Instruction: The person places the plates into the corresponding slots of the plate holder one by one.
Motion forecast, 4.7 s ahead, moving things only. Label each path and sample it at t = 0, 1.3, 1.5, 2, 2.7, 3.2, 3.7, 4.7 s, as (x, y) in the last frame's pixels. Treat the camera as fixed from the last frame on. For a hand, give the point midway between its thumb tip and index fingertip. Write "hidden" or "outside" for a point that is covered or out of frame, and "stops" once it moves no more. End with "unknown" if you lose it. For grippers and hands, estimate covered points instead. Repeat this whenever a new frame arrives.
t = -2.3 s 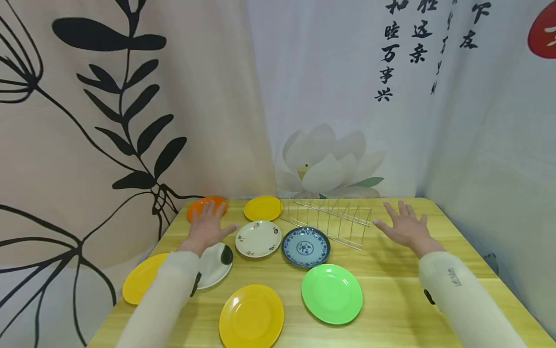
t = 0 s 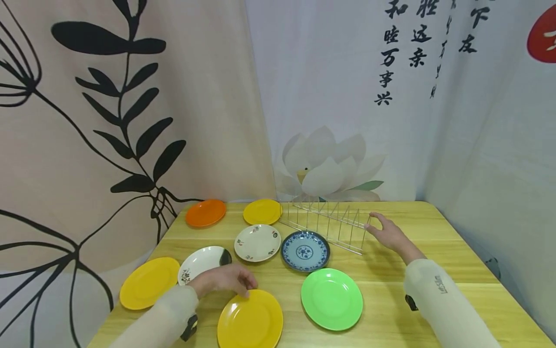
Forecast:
yellow plastic plate: (250, 321) (277, 227) (284, 211) (307, 194) (342, 195) (352, 203) (358, 213) (360, 223)
left hand: (248, 291) (254, 216) (261, 204) (289, 187) (326, 186) (339, 193) (346, 200) (337, 204)

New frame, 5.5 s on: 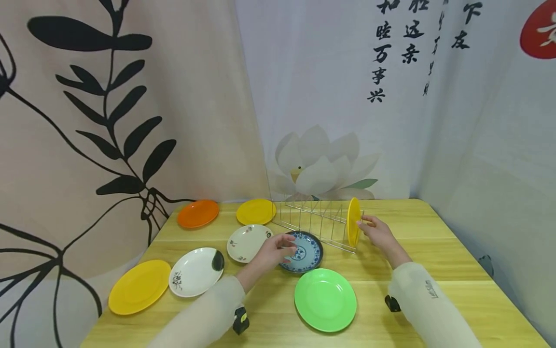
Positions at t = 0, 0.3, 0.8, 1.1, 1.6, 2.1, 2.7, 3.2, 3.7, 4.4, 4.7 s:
green plastic plate: (325, 300) (325, 300) (325, 300) (325, 300) (325, 300) (329, 300) (325, 294) (318, 277) (307, 245) (309, 208) (313, 198)
left hand: (291, 244) (288, 260) (288, 273) (291, 278) (293, 281) (299, 281) (299, 277) (292, 264) (283, 235) (288, 200) (293, 192)

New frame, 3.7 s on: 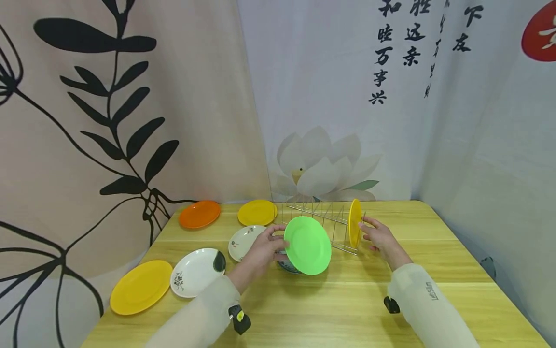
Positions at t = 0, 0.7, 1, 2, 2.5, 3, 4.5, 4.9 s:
green plastic plate: (308, 246) (310, 209) (314, 199) (336, 201) (344, 221) stops
left hand: (284, 236) (289, 201) (294, 193) (323, 193) (330, 204) (318, 206) (279, 225) (274, 242)

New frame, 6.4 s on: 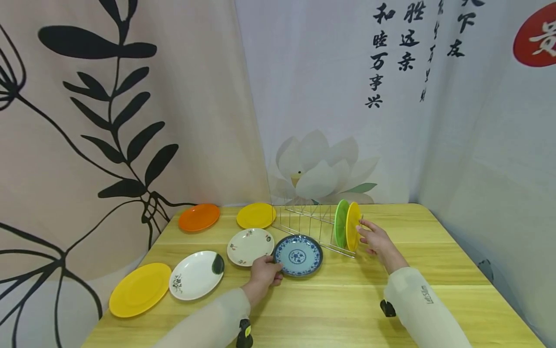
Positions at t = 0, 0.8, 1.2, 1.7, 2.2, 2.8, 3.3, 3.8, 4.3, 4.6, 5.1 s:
blue patterned plate: (297, 256) (299, 258) (298, 257) (297, 252) (296, 245) (293, 229) (293, 213) (298, 201) (311, 193) (318, 193) (324, 202)
left hand: (274, 262) (273, 258) (273, 253) (273, 247) (273, 237) (270, 220) (269, 206) (277, 195) (292, 187) (300, 187) (308, 194)

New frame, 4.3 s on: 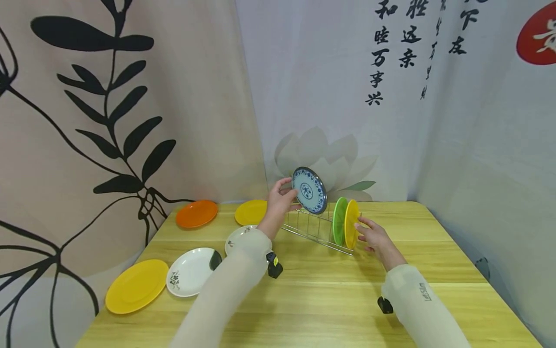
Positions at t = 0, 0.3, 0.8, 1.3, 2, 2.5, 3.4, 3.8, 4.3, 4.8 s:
blue patterned plate: (309, 190) (317, 191) (323, 200) (325, 204) (329, 218) stops
left hand: (290, 184) (299, 185) (307, 192) (311, 196) (309, 200) (297, 198) (251, 188) (230, 199) (219, 217) (223, 226)

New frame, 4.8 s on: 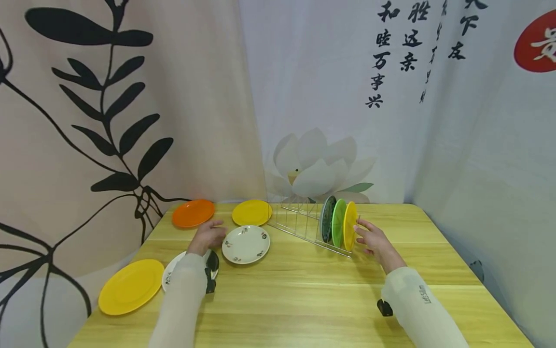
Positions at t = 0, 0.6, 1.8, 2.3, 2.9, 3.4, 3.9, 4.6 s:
cream floral plate: (246, 245) (246, 244) (247, 246) (247, 249) (243, 233) (248, 214) (257, 202) (279, 191)
left hand: (220, 226) (225, 231) (226, 237) (224, 237) (220, 221) (224, 204) (233, 193) (256, 184)

